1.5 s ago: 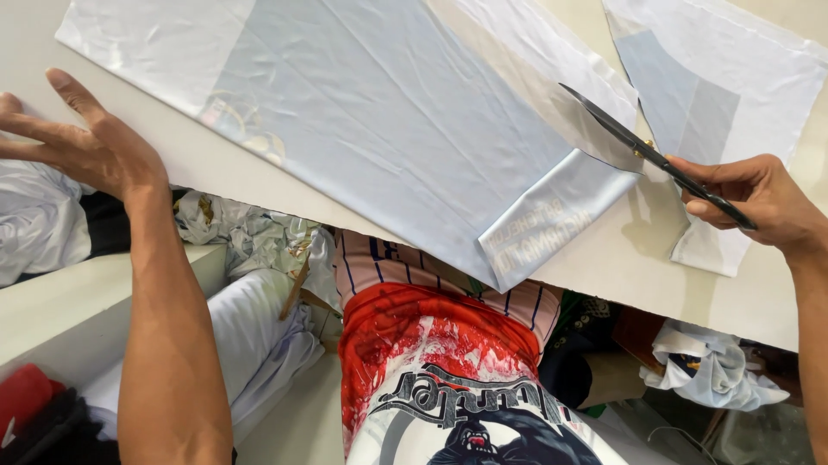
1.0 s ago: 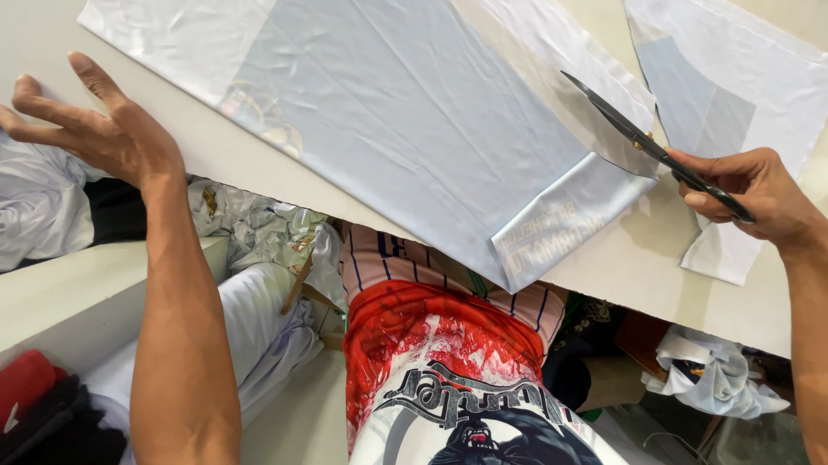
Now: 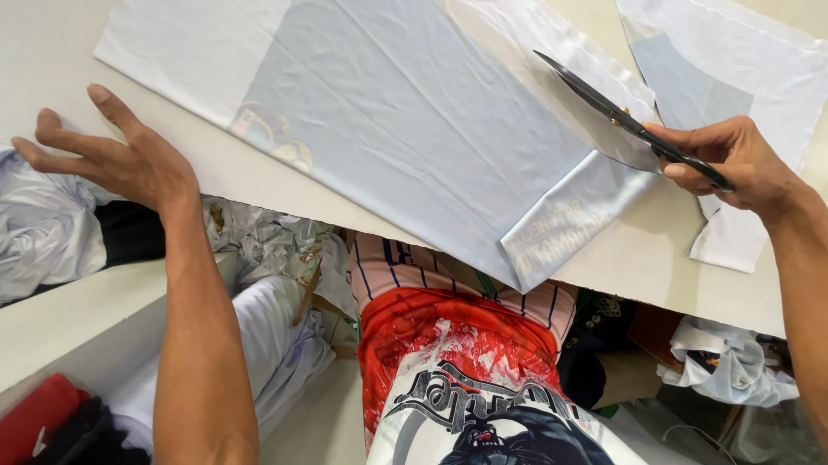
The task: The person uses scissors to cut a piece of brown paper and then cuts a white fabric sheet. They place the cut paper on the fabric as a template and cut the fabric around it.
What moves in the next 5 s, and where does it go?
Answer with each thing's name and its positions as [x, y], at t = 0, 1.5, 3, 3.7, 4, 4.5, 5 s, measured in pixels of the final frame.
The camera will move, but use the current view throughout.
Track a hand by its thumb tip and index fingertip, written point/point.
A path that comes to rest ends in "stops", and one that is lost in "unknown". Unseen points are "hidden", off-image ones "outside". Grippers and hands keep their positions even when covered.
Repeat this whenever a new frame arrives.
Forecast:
black tailor scissors: [624, 119] [581, 92] [546, 61] [534, 51] [526, 44] [514, 37] [504, 30]
right hand: [672, 179]/[646, 133] [625, 151]/[603, 106] [590, 125]/[571, 77] [577, 112]/[556, 67] [569, 104]/[548, 61] [558, 95]/[537, 54] [548, 87]/[525, 47]

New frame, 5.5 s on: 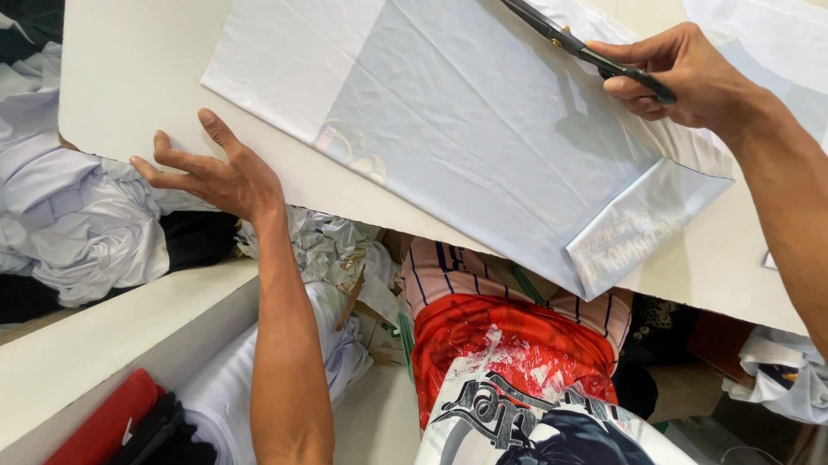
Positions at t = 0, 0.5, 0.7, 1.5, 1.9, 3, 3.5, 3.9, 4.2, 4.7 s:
black tailor scissors: [565, 40] [547, 34] [547, 32] [524, 16] [520, 15] [521, 12] [566, 41] outside outside outside
right hand: [610, 93]/[585, 53] [590, 86]/[566, 47] [588, 85]/[565, 47] [565, 62]/[535, 24] [561, 56]/[530, 17] [530, 43]/[508, 9] [601, 118]/[596, 57] outside outside outside

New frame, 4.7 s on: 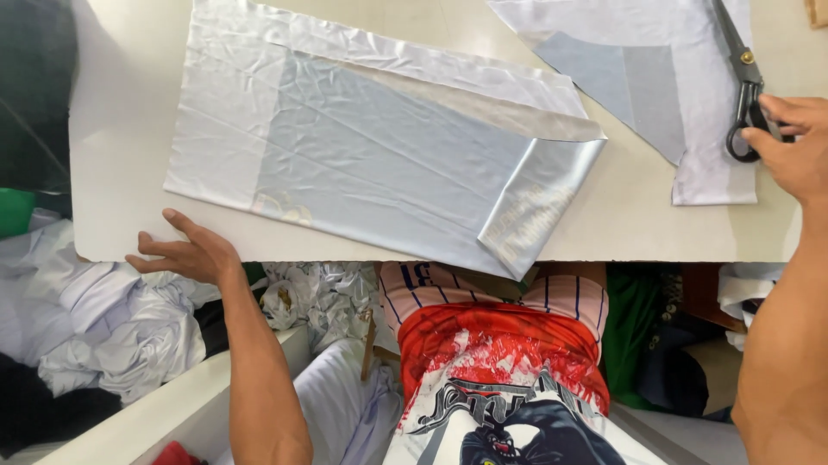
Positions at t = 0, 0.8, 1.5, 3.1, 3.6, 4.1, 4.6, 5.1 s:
black tailor scissors: [748, 65] [707, 75] [707, 75] hidden hidden [707, 256] [448, 347] [435, 330]
light blue printed fabric panel: [401, 161] [398, 169] [372, 162] [523, 185] stops
left hand: [162, 213]/[144, 232] [165, 215]/[146, 235] [163, 211]/[144, 232] [164, 216]/[148, 234] [158, 212]/[141, 231] [163, 211]/[140, 226] [173, 210]/[149, 223] [176, 211]/[164, 216]
right hand: [750, 125]/[767, 90] [544, 192]/[552, 215] [464, 166]/[485, 185] unknown

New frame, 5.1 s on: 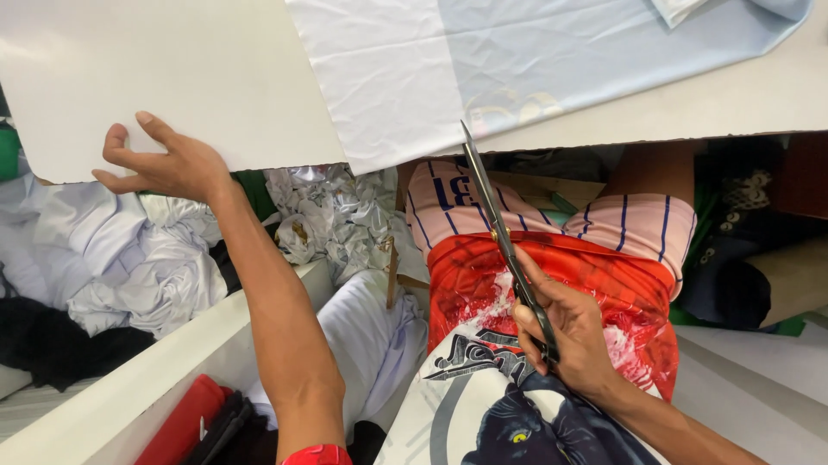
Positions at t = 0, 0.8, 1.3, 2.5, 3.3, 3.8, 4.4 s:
black tailor scissors: [502, 236] [494, 210] [488, 209] [454, 163] [441, 140] [447, 141] [447, 115]
left hand: [137, 118]/[124, 126] [141, 114]/[134, 119] [139, 109]/[134, 115] [136, 112]/[132, 117] [134, 112]/[130, 116] [132, 110]/[129, 117] [374, 97]/[328, 7]
right hand: [518, 315]/[520, 256] [508, 299]/[519, 240] [503, 300]/[514, 242] [499, 250]/[501, 196] [495, 225]/[495, 173] [489, 238]/[493, 182] [493, 220]/[497, 165]

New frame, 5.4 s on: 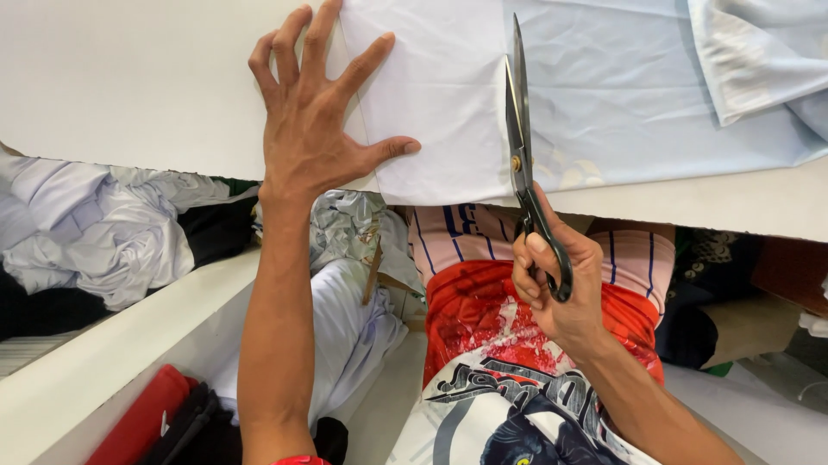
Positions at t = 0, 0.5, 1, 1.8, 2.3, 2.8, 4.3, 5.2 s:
black tailor scissors: [520, 163] [520, 140] [520, 113] [513, 75] [517, 57] [566, 158] outside outside
light blue printed fabric panel: [647, 90] [647, 90] [647, 90] [647, 90] [647, 90] [647, 90] [647, 90] [398, 73]
white fabric offcut with long strip: hidden hidden hidden hidden hidden [397, 58] hidden outside
left hand: [428, 148]/[391, 38] [426, 149]/[391, 39] [426, 148]/[390, 38] [428, 148]/[391, 40] [427, 146]/[390, 38] [377, 86]/[342, 45] unknown
right hand: [528, 242]/[535, 186] [534, 216]/[531, 164] [539, 188]/[528, 138] [517, 154]/[525, 100] [519, 137]/[528, 82] [582, 253]/[591, 178] outside outside

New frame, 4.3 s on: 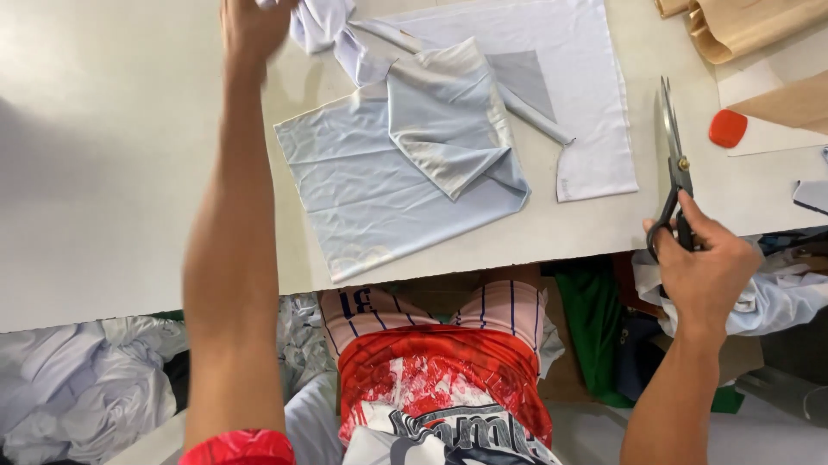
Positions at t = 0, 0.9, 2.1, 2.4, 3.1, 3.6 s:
black tailor scissors: [679, 165] [677, 151] [677, 125] [679, 116] [682, 106] [682, 106]
light blue printed fabric panel: [395, 161] [219, 225] [212, 216] stops
white fabric offcut with long strip: hidden [321, 26] [323, 21] [306, 49] [303, 56] [303, 56]
triangular white and blue fabric piece: [550, 80] [550, 80] [550, 80] [550, 80] [512, 96] [460, 170]
right hand: [653, 221]/[685, 197] [652, 213]/[671, 187] [666, 193]/[676, 162] [661, 172]/[677, 152] [590, 169]/[596, 149] [570, 216]/[573, 193]

